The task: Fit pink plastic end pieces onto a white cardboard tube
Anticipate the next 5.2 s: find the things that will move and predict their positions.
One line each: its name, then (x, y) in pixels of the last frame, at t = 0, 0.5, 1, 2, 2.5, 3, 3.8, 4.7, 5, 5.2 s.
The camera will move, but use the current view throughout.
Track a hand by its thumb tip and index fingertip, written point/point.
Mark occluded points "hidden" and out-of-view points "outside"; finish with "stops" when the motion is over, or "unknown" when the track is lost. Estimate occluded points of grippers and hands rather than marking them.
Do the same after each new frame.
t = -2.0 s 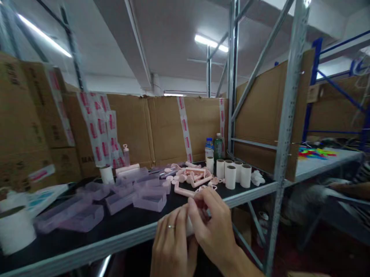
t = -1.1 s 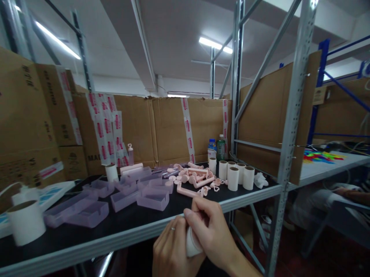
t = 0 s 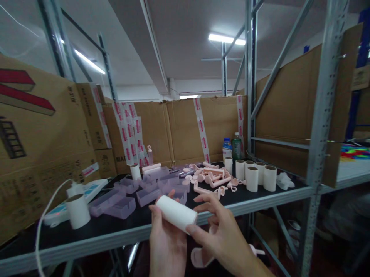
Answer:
white paper roll: (176, 213) (193, 198) (194, 199) (187, 197) (183, 167) (195, 153) (209, 176) (123, 200) (72, 215) (72, 215)
pink plastic roller bracket: (202, 256) (211, 232) (211, 234) (217, 227) (222, 195) (225, 172) (230, 233) (233, 224) (238, 210) (234, 221)
purple handle with pink loop: (250, 251) (242, 245) (233, 239) (232, 234) (234, 151) (237, 170) (248, 237) (255, 233) (248, 227) (235, 241)
left hand: (158, 204)/(171, 195) (177, 198)/(170, 192) (184, 199)/(173, 195) (177, 196)/(175, 202) (173, 165)/(175, 166) (185, 147)/(187, 150) (205, 170)/(200, 169) unknown
right hand: (189, 229)/(194, 204) (202, 206)/(215, 191) (205, 205)/(219, 193) (218, 183)/(219, 201) (195, 151)/(198, 153) (200, 145)/(207, 153) (225, 174)/(217, 183) (237, 172)/(228, 181) (265, 165)/(253, 179) (276, 179)/(264, 200)

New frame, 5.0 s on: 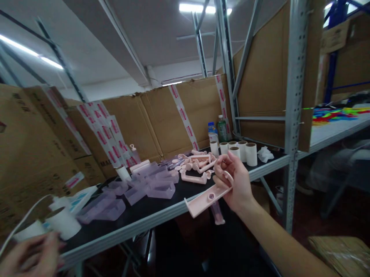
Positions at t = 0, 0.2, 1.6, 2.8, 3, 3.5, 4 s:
pink plastic roller bracket: (208, 198) (203, 209) (162, 244) (167, 240) (165, 242) (163, 247) (193, 163)
purple handle with pink loop: (217, 212) (200, 230) hidden hidden hidden hidden (146, 208)
right hand: (230, 150)/(223, 165) (238, 163)/(229, 184) (184, 216)/(175, 192) (173, 247)/(173, 236) (170, 254)/(173, 238) (169, 253)/(175, 249) (195, 167)/(198, 160)

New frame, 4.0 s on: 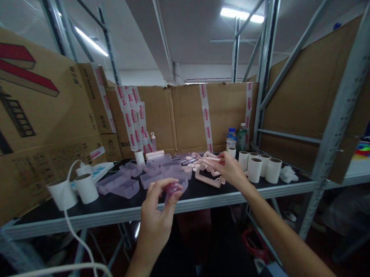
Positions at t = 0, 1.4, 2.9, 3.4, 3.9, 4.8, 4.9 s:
pink plastic roller bracket: (213, 162) (223, 154) hidden hidden hidden hidden hidden
purple handle with pink loop: (172, 191) (183, 147) hidden hidden hidden hidden hidden
white paper roll: (156, 156) hidden hidden (154, 128) (117, 177) (200, 210) (181, 220)
pink plastic roller bracket: (155, 153) hidden hidden (149, 123) (104, 177) (200, 193) (179, 203)
purple handle with pink loop: (154, 143) (154, 143) hidden (132, 113) (77, 179) (231, 179) (242, 213)
translucent purple roller cover: hidden hidden hidden (172, 153) (165, 180) hidden hidden
left hand: (178, 190)/(176, 185) (189, 151)/(187, 154) unknown
right hand: (214, 166)/(218, 160) (231, 153)/(227, 161) (229, 151)/(225, 150) (174, 153)/(180, 146) (158, 194)/(160, 180) (182, 240)/(208, 181) (179, 254)/(200, 190)

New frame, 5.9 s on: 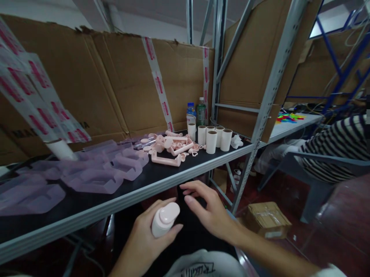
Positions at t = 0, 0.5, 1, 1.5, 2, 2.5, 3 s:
white paper roll: (164, 222) (149, 225) (151, 234) (135, 234) (136, 214) (92, 208) (110, 144)
pink plastic roller bracket: (169, 212) (162, 216) (153, 220) (139, 227) (146, 236) (166, 151) (157, 137)
left hand: (178, 222)/(176, 203) (157, 215)/(154, 213) (169, 224)/(151, 211) (166, 227)/(153, 213) (153, 207)/(144, 194) (57, 191)/(77, 187) (83, 137)/(85, 142)
right hand: (187, 199)/(181, 190) (152, 202)/(160, 210) (142, 210)/(157, 217) (128, 211)/(149, 214) (126, 188)/(144, 196) (153, 118)/(160, 133) (151, 127)/(158, 129)

